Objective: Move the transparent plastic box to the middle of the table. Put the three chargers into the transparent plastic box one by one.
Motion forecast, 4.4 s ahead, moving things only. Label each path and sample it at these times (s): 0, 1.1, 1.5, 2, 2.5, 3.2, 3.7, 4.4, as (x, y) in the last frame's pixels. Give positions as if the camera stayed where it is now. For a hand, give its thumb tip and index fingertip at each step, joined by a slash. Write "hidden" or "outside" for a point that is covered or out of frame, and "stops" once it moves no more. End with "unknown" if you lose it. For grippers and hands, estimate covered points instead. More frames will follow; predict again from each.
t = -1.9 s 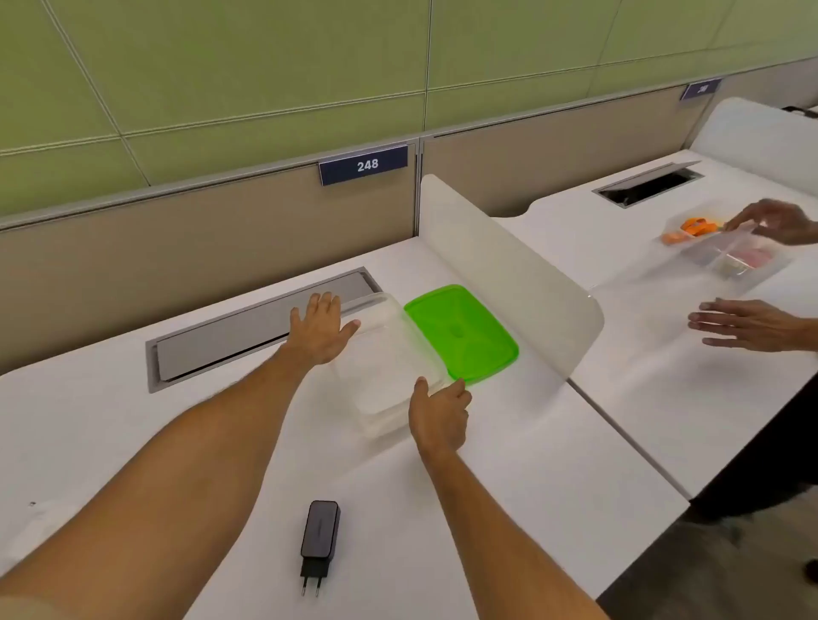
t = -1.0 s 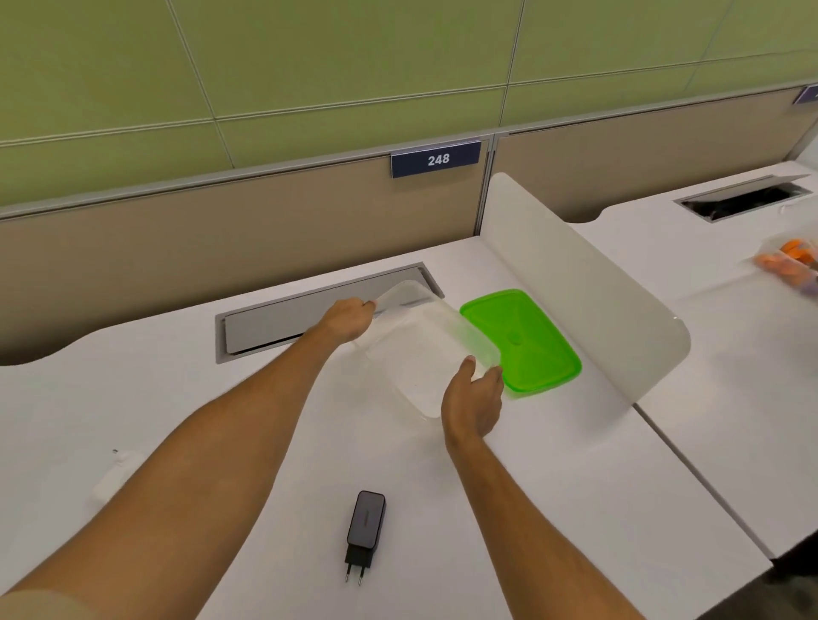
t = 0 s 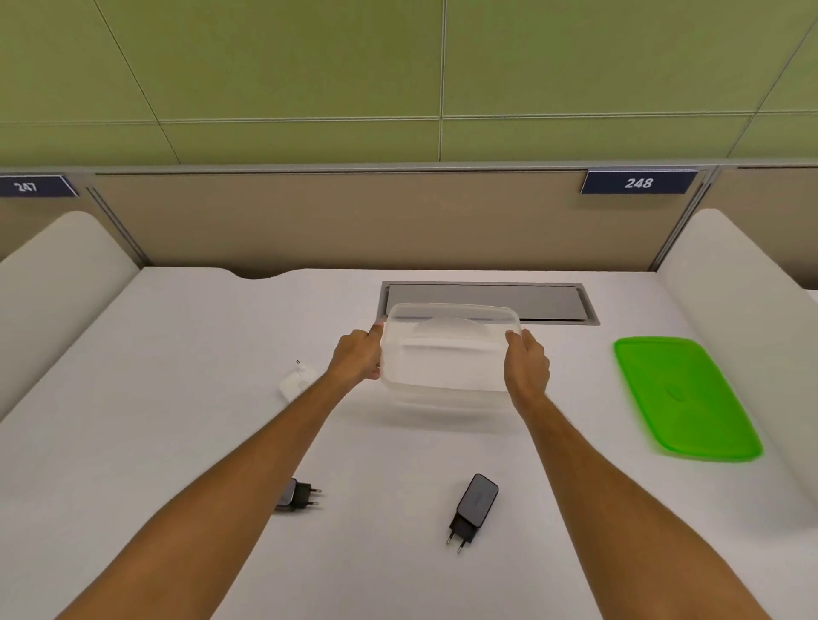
transparent plastic box: (450, 355) (447, 376) stops
dark gray charger: (474, 508) (474, 508) (474, 508) (474, 508) (470, 518) (429, 392) (443, 370) (443, 391)
left hand: (378, 324)/(381, 353) (364, 371)/(370, 401) (387, 437)/(378, 418) (400, 466)/(387, 432) stops
right hand: (513, 335)/(511, 339) (501, 347)/(521, 334) (464, 414)/(459, 389) (494, 512)/(458, 473) (485, 510)/(462, 495) (426, 408)/(431, 386) (443, 387)/(457, 374) (451, 393)/(459, 390)

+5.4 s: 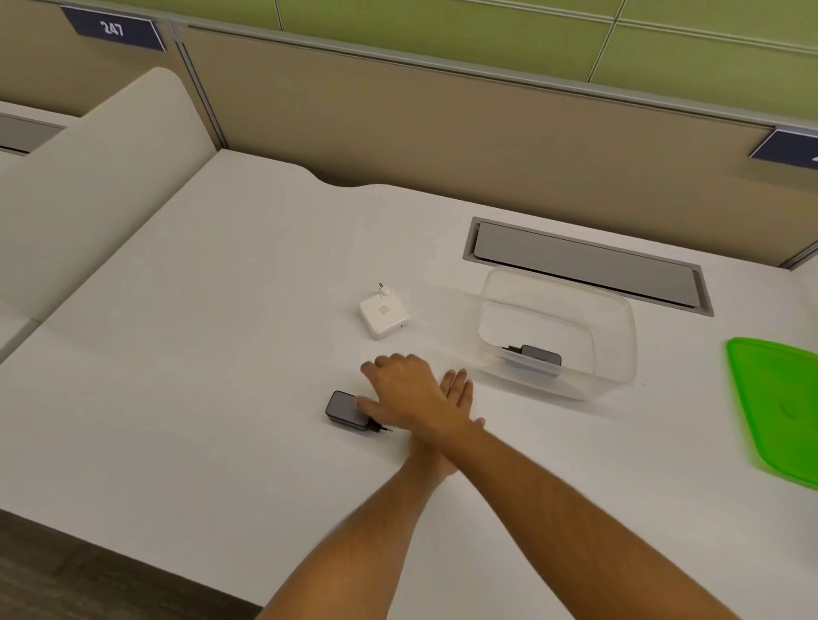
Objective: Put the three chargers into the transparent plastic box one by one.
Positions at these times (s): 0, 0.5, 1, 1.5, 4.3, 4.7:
dark gray charger: (350, 412) (344, 407) (422, 308) (565, 298) (579, 357) (579, 357)
white square charger: (383, 312) (383, 312) (383, 312) (383, 312) (383, 304) (442, 268)
right hand: (357, 397)/(373, 375) (350, 416)/(357, 397) (427, 321)/(442, 311) (565, 321)/(575, 319) (377, 326)/(404, 298) (433, 296)/(463, 252)

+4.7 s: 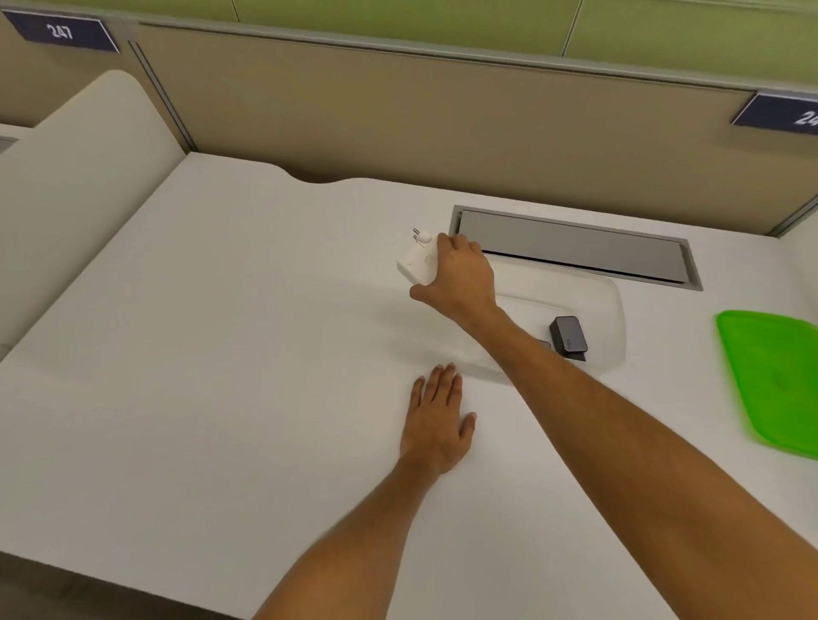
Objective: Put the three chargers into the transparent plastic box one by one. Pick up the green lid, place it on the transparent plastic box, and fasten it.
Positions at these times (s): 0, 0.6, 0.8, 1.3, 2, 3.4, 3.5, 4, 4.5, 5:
green plastic lid: (776, 381) (776, 381) (776, 381) (776, 381) (776, 381) (776, 381) (776, 381) (787, 382) (792, 376) (801, 308)
white square charger: (421, 262) (521, 300) (518, 308) (512, 311) (524, 315) stops
left hand: (469, 409)/(452, 370) (470, 410)/(455, 371) (471, 411)/(455, 371) (471, 411)/(455, 371) (469, 411)/(455, 373) (673, 464)/(672, 429) (683, 458)/(683, 424) (694, 433)/(693, 405) (711, 424)/(709, 394) (710, 389)/(707, 357)
right hand: (413, 292)/(442, 244) (515, 328)/(533, 292) (517, 338)/(531, 297) (523, 331)/(515, 289) (579, 310)/(569, 292) (812, 477)/(804, 440) (814, 473)/(805, 438) (794, 458)/(784, 442) (808, 439)/(796, 431) outside

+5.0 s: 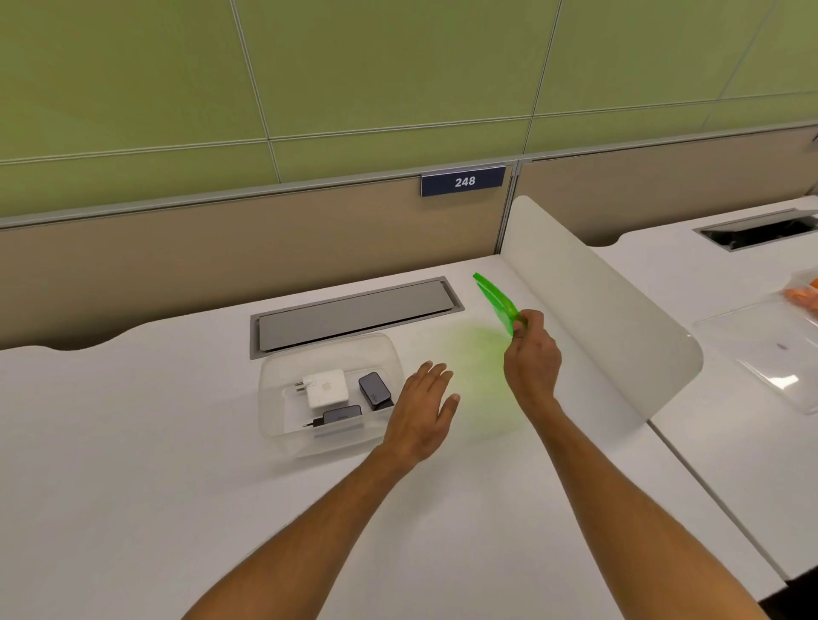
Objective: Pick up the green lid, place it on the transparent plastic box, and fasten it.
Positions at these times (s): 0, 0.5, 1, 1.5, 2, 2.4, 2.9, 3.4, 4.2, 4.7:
green plastic lid: (498, 304) (440, 307) (371, 321) (343, 357) (340, 377) (342, 379) (341, 380) (339, 382) stops
left hand: (454, 391)/(448, 367) (372, 358)/(355, 337) (290, 347)/(279, 328) (269, 375)/(260, 363) (264, 391)/(261, 382) (268, 399)/(257, 386) (263, 408)/(263, 399) (266, 404)/(261, 412) (264, 405)/(259, 427) (262, 414)/(264, 438)
right hand: (523, 324)/(521, 320) (486, 258)/(478, 252) (433, 274)/(428, 270) (391, 328)/(393, 310) (385, 348)/(393, 336) (383, 353)/(392, 337) (382, 355)/(396, 348) (382, 355)/(405, 362) (381, 363)/(406, 371) (381, 361)/(407, 379)

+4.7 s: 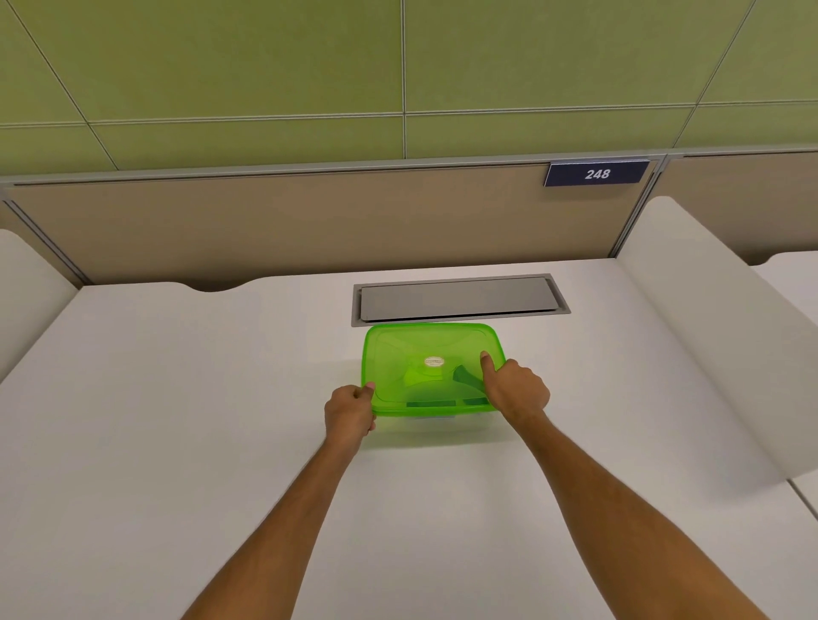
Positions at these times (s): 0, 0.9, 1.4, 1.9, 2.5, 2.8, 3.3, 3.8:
left hand: (368, 382)/(368, 405) (373, 327)/(377, 330) (373, 323)/(377, 329) (376, 328)/(375, 327) (376, 329)/(377, 328) (375, 329)/(377, 328) (365, 364)/(364, 377) (369, 399)/(363, 396)
right hand: (487, 353)/(508, 376) (480, 346)/(494, 327) (480, 321)/(487, 329) (487, 318)/(486, 339) (486, 319)/(485, 341) (484, 321)/(488, 339) (502, 346)/(514, 382) (500, 380)/(510, 421)

